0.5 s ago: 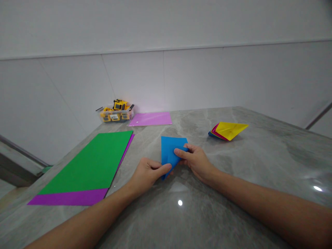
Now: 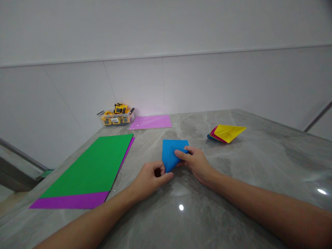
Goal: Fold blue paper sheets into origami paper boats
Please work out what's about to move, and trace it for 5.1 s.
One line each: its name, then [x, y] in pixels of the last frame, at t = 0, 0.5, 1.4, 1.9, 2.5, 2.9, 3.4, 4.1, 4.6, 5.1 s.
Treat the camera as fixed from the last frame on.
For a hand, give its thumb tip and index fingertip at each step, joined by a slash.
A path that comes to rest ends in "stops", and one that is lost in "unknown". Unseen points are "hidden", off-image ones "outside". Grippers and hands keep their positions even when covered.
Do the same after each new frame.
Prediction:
blue paper sheet: [172, 152] [172, 151] [168, 159] [166, 166] [166, 163] [169, 168] [165, 162] [163, 157] [165, 160] [164, 163]
left hand: [173, 174]/[162, 178] [171, 172]/[159, 181] [167, 161]/[167, 173] [171, 171]/[166, 183] [169, 164]/[169, 185] [171, 165]/[163, 172] [166, 158]/[161, 171] [162, 156]/[160, 169] [163, 162]/[157, 165] [163, 166]/[155, 171]
right hand: [175, 151]/[182, 155] [174, 152]/[181, 157] [171, 159]/[175, 146] [171, 165]/[178, 162] [168, 159]/[176, 149] [169, 169]/[175, 148] [168, 168]/[165, 161] [166, 172]/[165, 166] [167, 176]/[169, 169] [171, 188]/[169, 182]

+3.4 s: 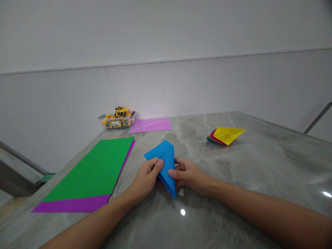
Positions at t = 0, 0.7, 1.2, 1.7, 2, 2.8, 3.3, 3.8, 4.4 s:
blue paper sheet: [165, 165] [163, 160] [165, 162] [164, 165] [164, 165] [163, 163] [162, 161] [159, 159] [161, 158]
left hand: [166, 161]/[161, 173] [162, 158]/[161, 172] [163, 164]/[157, 167] [164, 168]/[155, 173] [163, 165]/[156, 173] [162, 163]/[155, 171] [161, 160]/[153, 169] [159, 157]/[152, 167] [162, 163]/[156, 171]
right hand: [168, 171]/[166, 164] [166, 175]/[165, 169] [167, 179]/[169, 172] [172, 191]/[170, 185] [172, 192]/[172, 186] [173, 189]/[182, 195] [173, 182]/[188, 199] [171, 167]/[184, 192] [171, 168]/[176, 183]

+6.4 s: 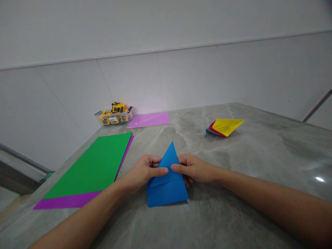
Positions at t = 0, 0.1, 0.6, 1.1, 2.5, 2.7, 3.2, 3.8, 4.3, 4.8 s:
blue paper sheet: [168, 181] [168, 181] [168, 180] [168, 177] [171, 184] [172, 179] [170, 186] [171, 186] stops
left hand: [170, 172]/[176, 169] [170, 172]/[176, 170] [168, 165]/[170, 174] [170, 162]/[166, 174] [173, 166]/[171, 171] [172, 163]/[172, 178] [171, 163]/[169, 179] stops
right hand: [171, 168]/[179, 179] [171, 168]/[179, 180] [172, 170]/[181, 180] [170, 161]/[173, 160] [173, 153]/[182, 167] [175, 150]/[185, 165] [173, 154]/[183, 166] stops

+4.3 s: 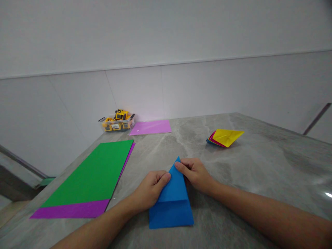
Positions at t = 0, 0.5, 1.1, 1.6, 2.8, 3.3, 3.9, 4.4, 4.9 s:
blue paper sheet: [172, 199] [174, 199] [170, 191] [170, 190] [171, 184] [171, 183] [175, 171] [174, 172] [173, 182]
left hand: [173, 174]/[168, 189] [174, 175]/[170, 189] [168, 169]/[164, 183] [165, 168]/[167, 181] [167, 169]/[160, 185] [166, 167]/[160, 181] [170, 171]/[167, 178] [165, 167]/[157, 181] [168, 171]/[160, 183]
right hand: [175, 164]/[185, 176] [174, 164]/[184, 176] [173, 175]/[183, 187] [174, 168]/[183, 183] [176, 167]/[184, 182] [176, 165]/[186, 179] [180, 159]/[191, 172] [181, 160]/[190, 174] [178, 164]/[187, 177]

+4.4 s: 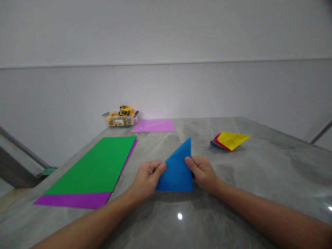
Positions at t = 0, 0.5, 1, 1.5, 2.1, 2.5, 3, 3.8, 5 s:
blue paper sheet: [177, 170] [176, 180] [172, 179] [170, 198] [169, 211] [165, 209] [174, 166] [173, 169] [175, 166]
left hand: [169, 164]/[159, 178] [171, 168]/[162, 180] [173, 169]/[162, 178] [173, 170]/[167, 185] [173, 166]/[161, 179] [169, 161]/[160, 176] [165, 161]/[165, 169] [164, 161]/[161, 174] [164, 158]/[155, 174]
right hand: [185, 158]/[194, 174] [182, 162]/[190, 176] [175, 172]/[187, 184] [175, 185]/[191, 203] [173, 197]/[192, 211] [169, 195]/[187, 208] [179, 163]/[189, 177] [178, 167]/[190, 187] [181, 160]/[188, 174]

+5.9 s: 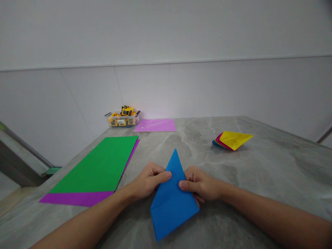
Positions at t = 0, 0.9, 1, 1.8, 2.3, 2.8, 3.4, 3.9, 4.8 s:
blue paper sheet: [173, 199] [176, 193] [176, 194] [182, 209] [182, 208] [174, 192] [182, 219] [179, 212] [166, 210]
left hand: [172, 174]/[154, 185] [178, 176]/[168, 187] [178, 176]/[168, 188] [181, 188]/[164, 197] [181, 187]/[164, 195] [174, 172]/[161, 186] [174, 179]/[158, 197] [172, 171]/[163, 186] [164, 159]/[163, 171]
right hand: [180, 185]/[196, 200] [177, 170]/[184, 182] [178, 170]/[181, 178] [177, 173]/[182, 180] [176, 171]/[188, 180] [176, 176]/[176, 188] [176, 205]/[186, 211] [175, 191]/[180, 203] [165, 193]/[187, 211]

